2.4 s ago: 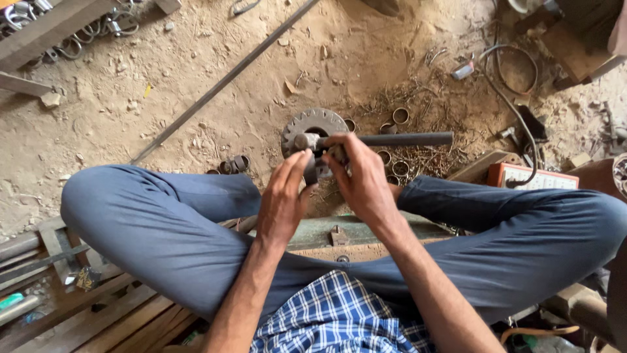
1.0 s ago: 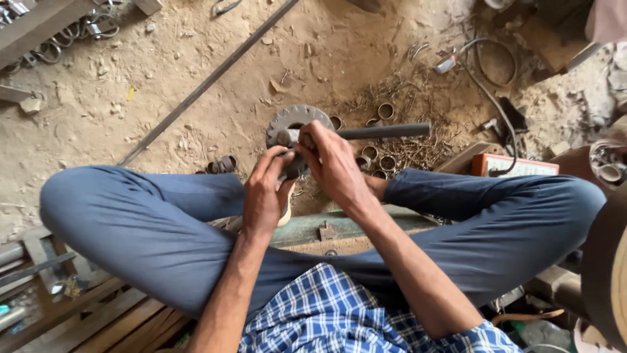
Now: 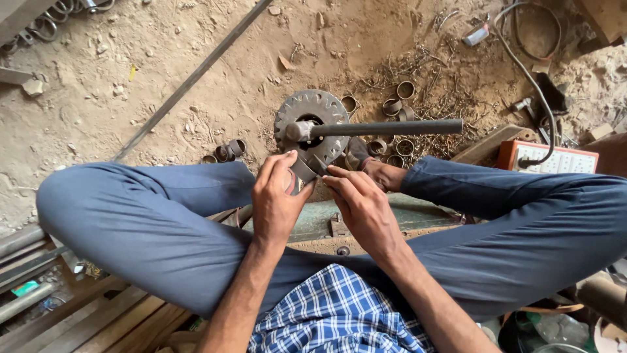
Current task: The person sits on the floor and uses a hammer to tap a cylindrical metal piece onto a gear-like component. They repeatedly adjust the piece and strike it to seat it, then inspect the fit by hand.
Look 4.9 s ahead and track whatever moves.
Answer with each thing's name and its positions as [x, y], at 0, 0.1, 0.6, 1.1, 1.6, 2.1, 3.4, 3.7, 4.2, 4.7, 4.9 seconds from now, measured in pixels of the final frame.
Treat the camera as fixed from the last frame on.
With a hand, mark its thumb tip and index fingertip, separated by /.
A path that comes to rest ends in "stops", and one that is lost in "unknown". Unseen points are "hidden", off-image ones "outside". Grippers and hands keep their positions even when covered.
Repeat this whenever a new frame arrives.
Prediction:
short cylindrical metal ring: [299, 176] [300, 175] [295, 166] [296, 160] [302, 162] [306, 159] [305, 154] stops
dark metal pliers: [323, 171] [324, 169] [359, 183] [328, 185] [336, 180] [333, 183] [335, 176] stops
left hand: [314, 184]/[295, 153] [314, 182]/[295, 153] [295, 161]/[286, 163] [305, 160]/[282, 152] [315, 167]/[288, 155] [303, 174]/[289, 155] stops
right hand: [332, 194]/[327, 178] [332, 190]/[325, 175] [359, 196]/[359, 181] [327, 193]/[322, 174] [327, 188]/[326, 168] [331, 188]/[324, 167] [327, 171]/[324, 155] [334, 170]/[329, 153] [330, 170]/[324, 153] stops

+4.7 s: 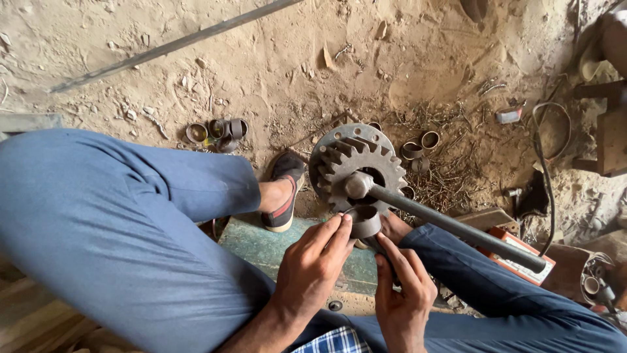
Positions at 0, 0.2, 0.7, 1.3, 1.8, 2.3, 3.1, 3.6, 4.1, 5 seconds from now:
metal-handled hammer: [443, 223] [443, 223] [443, 223] [443, 223] [443, 223] [443, 223] [407, 217] [426, 250] [413, 227] [389, 226]
short cylindrical metal ring: [363, 222] [364, 220] [363, 221] [367, 224] [356, 210] [334, 196] [334, 181] [340, 169] [339, 174] [335, 168]
dark metal pliers: [385, 257] [385, 254] [385, 258] [392, 261] [341, 299] [326, 290] [330, 280] stops
left hand: [351, 245]/[347, 213] [350, 244]/[347, 215] [350, 245]/[347, 215] [354, 244]/[353, 217] [346, 213]/[343, 190] [323, 198]/[322, 182] [352, 197]/[328, 164] [358, 185]/[326, 152] [353, 190]/[333, 157] [358, 184]/[327, 149]
right hand: [380, 253]/[383, 231] [381, 251]/[382, 230] [380, 255]/[384, 233] [392, 268]/[398, 247] [350, 310]/[343, 305] [323, 297]/[311, 278] [409, 237]/[424, 235] [420, 278]/[428, 272] [403, 246]/[410, 254] [384, 247]/[399, 243]

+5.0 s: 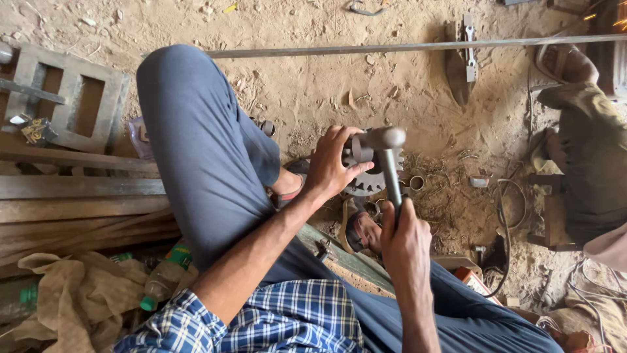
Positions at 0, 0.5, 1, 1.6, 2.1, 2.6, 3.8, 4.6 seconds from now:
metal-handled hammer: [394, 188] [410, 187] [422, 188] [391, 192] [407, 195] [402, 215] [405, 214] [427, 200]
short cylindrical metal ring: [360, 148] [355, 151] [356, 149] [355, 155] [352, 158] [352, 154] [345, 144] [350, 155]
left hand: [373, 165]/[358, 132] [369, 167]/[357, 135] [369, 167]/[354, 136] [373, 171]/[355, 139] [366, 175]/[353, 143] [368, 169]/[354, 138] [335, 159]/[343, 119] [357, 169]/[351, 144]
right hand: [387, 202]/[397, 208] [402, 209]/[402, 223] [408, 205]/[411, 216] [385, 202]/[390, 208] [400, 212]/[404, 224] [396, 227]/[407, 232] [397, 226]/[406, 226] [414, 212]/[425, 213]

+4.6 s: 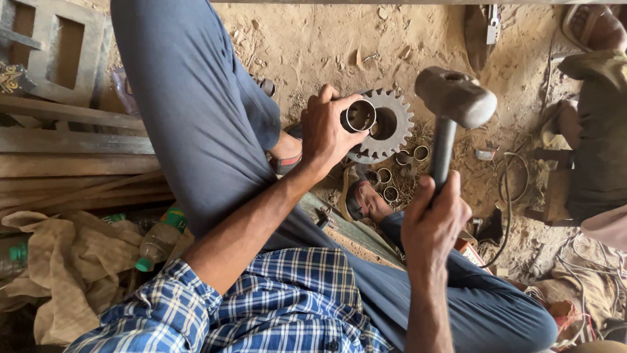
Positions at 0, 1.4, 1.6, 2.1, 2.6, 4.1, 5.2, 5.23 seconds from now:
metal-handled hammer: [440, 167] [394, 175] [394, 176] [415, 179] [405, 163] [407, 160] [396, 154] [396, 153]
left hand: [366, 132]/[361, 103] [372, 121]/[359, 89] [372, 121]/[360, 87] [375, 128]/[369, 89] [375, 129]/[363, 93] [377, 128]/[367, 91] stops
right hand: [425, 179]/[436, 180] [388, 197]/[396, 204] [389, 193]/[401, 191] [404, 196]/[425, 184] [394, 187]/[416, 175] [401, 177]/[422, 168] [392, 173]/[400, 176] [394, 173]/[400, 180]

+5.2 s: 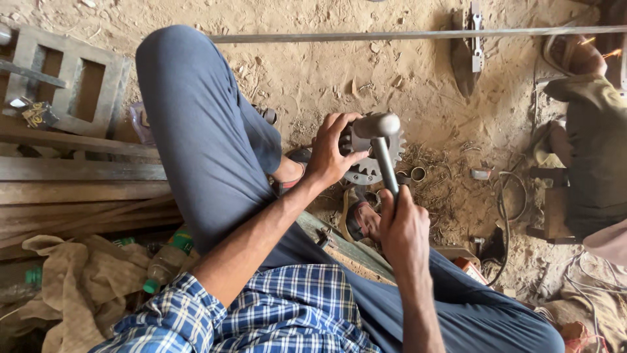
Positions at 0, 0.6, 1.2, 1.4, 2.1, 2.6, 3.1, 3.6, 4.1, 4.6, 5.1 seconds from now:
metal-handled hammer: [390, 176] [401, 181] [394, 191] [397, 194] [414, 213] stops
short cylindrical metal ring: [358, 137] [353, 139] [342, 124] [345, 127] [346, 137] [352, 138] stops
left hand: [367, 154]/[359, 118] [362, 155]/[357, 121] [357, 135]/[341, 112] [359, 141]/[347, 116] [360, 150]/[346, 128] [366, 150]/[350, 125] [362, 151]/[347, 126] [366, 154]/[348, 125] [365, 155]/[347, 127] [369, 154]/[350, 126] [364, 156]/[347, 131]
right hand: [388, 195]/[395, 201] [393, 201]/[414, 192] [389, 203]/[404, 207] [393, 208]/[404, 217] [319, 268]/[309, 248] [246, 286]/[228, 265] [256, 298]/[226, 271] [245, 298]/[215, 275] [247, 306]/[211, 288] [239, 307]/[239, 305] [235, 313]/[201, 288]

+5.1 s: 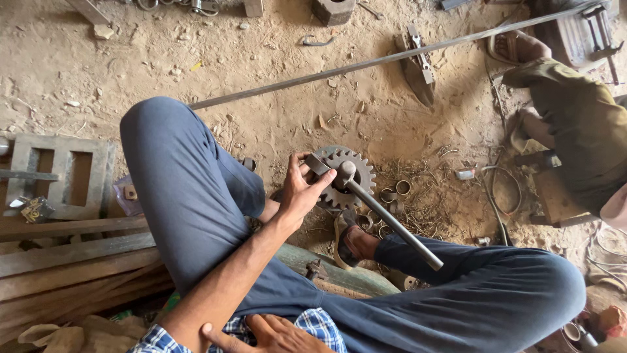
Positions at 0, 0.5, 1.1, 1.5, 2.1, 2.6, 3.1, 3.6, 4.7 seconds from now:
metal-handled hammer: [389, 220] [389, 220] [390, 210] [383, 205] [357, 210] [362, 209] [354, 203] [365, 197] [368, 195]
short cylindrical metal ring: [317, 166] [315, 160] [323, 161] [328, 157] [317, 173] [323, 176] [316, 171] [326, 168] [332, 167]
left hand: [332, 175]/[312, 157] [331, 166]/[310, 149] [337, 170]/[324, 143] [339, 171]/[323, 141] [333, 186]/[323, 159] [338, 190]/[328, 161] [339, 187]/[333, 158] [339, 185]/[332, 156] [344, 179]/[332, 150]
right hand: outside/[207, 337] [291, 334]/[255, 318] [372, 213]/[385, 190] [380, 219]/[387, 219] [356, 219]/[367, 221] [358, 219]/[370, 223] [360, 217]/[370, 215] [361, 211]/[371, 210] [363, 206]/[368, 211]

